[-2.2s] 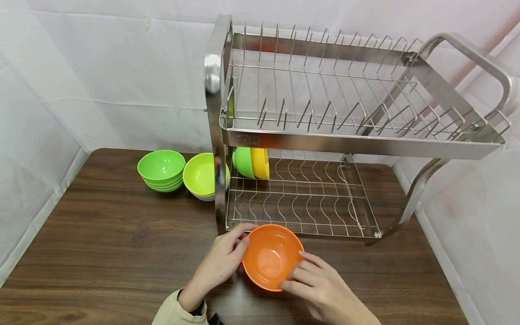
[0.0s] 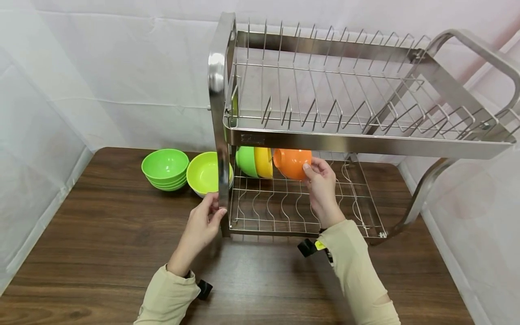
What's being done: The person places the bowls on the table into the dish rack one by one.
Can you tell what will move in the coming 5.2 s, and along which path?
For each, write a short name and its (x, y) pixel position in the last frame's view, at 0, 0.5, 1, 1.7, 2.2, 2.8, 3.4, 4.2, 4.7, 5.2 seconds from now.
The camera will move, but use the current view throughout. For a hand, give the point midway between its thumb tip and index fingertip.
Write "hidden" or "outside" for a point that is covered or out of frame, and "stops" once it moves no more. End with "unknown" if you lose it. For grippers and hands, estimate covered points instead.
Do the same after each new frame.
orange plastic bowl: (292, 163) (285, 163) (279, 164) stops
left hand: (231, 203) (232, 205) (233, 206) (233, 205) (234, 205) (233, 206) (234, 206) (235, 205) (232, 203) (169, 157)
right hand: (309, 162) (300, 159) (290, 162) (285, 166) (286, 164) (324, 170) (421, 202) stops

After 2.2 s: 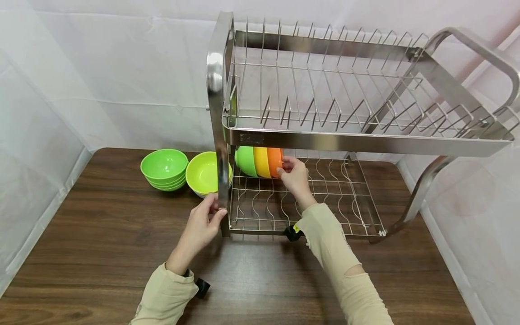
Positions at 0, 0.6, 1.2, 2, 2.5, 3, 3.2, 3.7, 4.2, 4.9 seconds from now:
left hand: (233, 205) (233, 206) (234, 206) (235, 205) (232, 202) (168, 157) (159, 155) (157, 171) (157, 170) (145, 157)
right hand: (286, 163) (324, 169) (420, 200) (418, 200) (417, 201) (417, 202) stops

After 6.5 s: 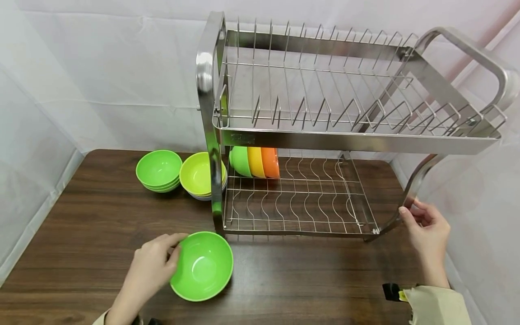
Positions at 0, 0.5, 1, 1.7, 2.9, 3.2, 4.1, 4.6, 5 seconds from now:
green plastic bowl: (202, 265) (237, 273) (253, 267) (259, 263) (265, 262) (275, 249) (300, 170) (300, 157) (293, 159)
left hand: (195, 238) (227, 244) (242, 240) (248, 235) (252, 234) (232, 217) (223, 203) stops
right hand: (407, 203) (408, 204) (400, 202) (281, 282) (284, 286) (294, 272) (315, 184) (314, 158) (307, 157)

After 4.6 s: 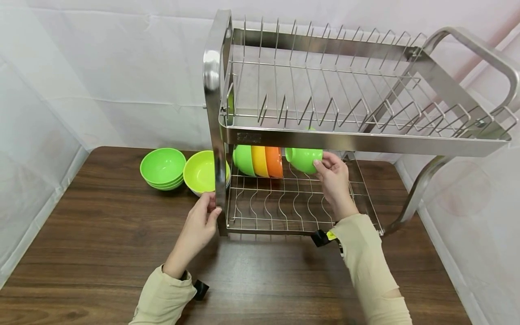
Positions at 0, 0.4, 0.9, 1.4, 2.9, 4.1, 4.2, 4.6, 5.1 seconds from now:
green plastic bowl: (305, 157) (297, 159) (293, 162) (289, 163) stops
left hand: (228, 202) (227, 202) (228, 203) (228, 203) (228, 205) (229, 205) (229, 205) (227, 201) (176, 164)
right hand: (318, 158) (311, 157) (304, 161) (298, 162) (324, 168) (416, 196) stops

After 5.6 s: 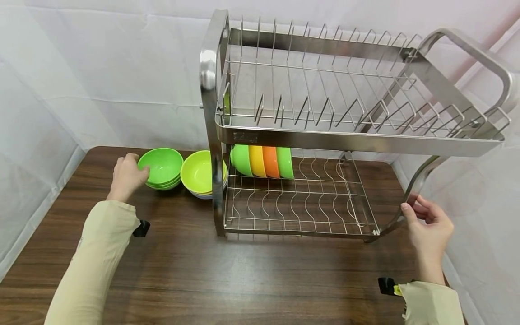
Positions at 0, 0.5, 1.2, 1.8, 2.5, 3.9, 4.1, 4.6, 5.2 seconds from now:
green plastic bowl: (161, 166) (161, 165) (161, 165) (152, 172) (172, 231) (257, 259) (260, 259) (264, 262) (269, 253)
left hand: (153, 161) (150, 174) (149, 165) (138, 160) (163, 207) (247, 229) (251, 229) (256, 230) (253, 222)
right hand: (410, 198) (409, 199) (410, 199) (409, 200) (409, 201) (307, 257) (284, 280) (286, 286) (291, 277)

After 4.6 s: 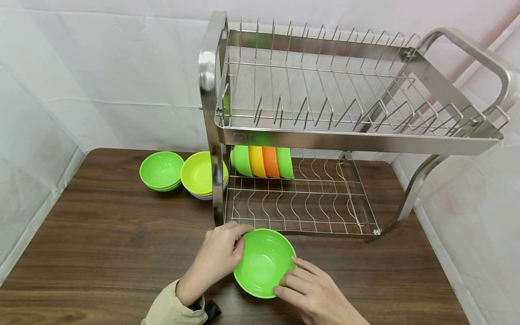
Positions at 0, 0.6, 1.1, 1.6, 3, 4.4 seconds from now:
green plastic bowl: (265, 263) (270, 254) (297, 213) (316, 173) (306, 163) (300, 164)
left hand: (256, 231) (253, 223) (220, 199) (224, 199) stops
right hand: (287, 287) (291, 277) (313, 238) (332, 190) (317, 160) (323, 161)

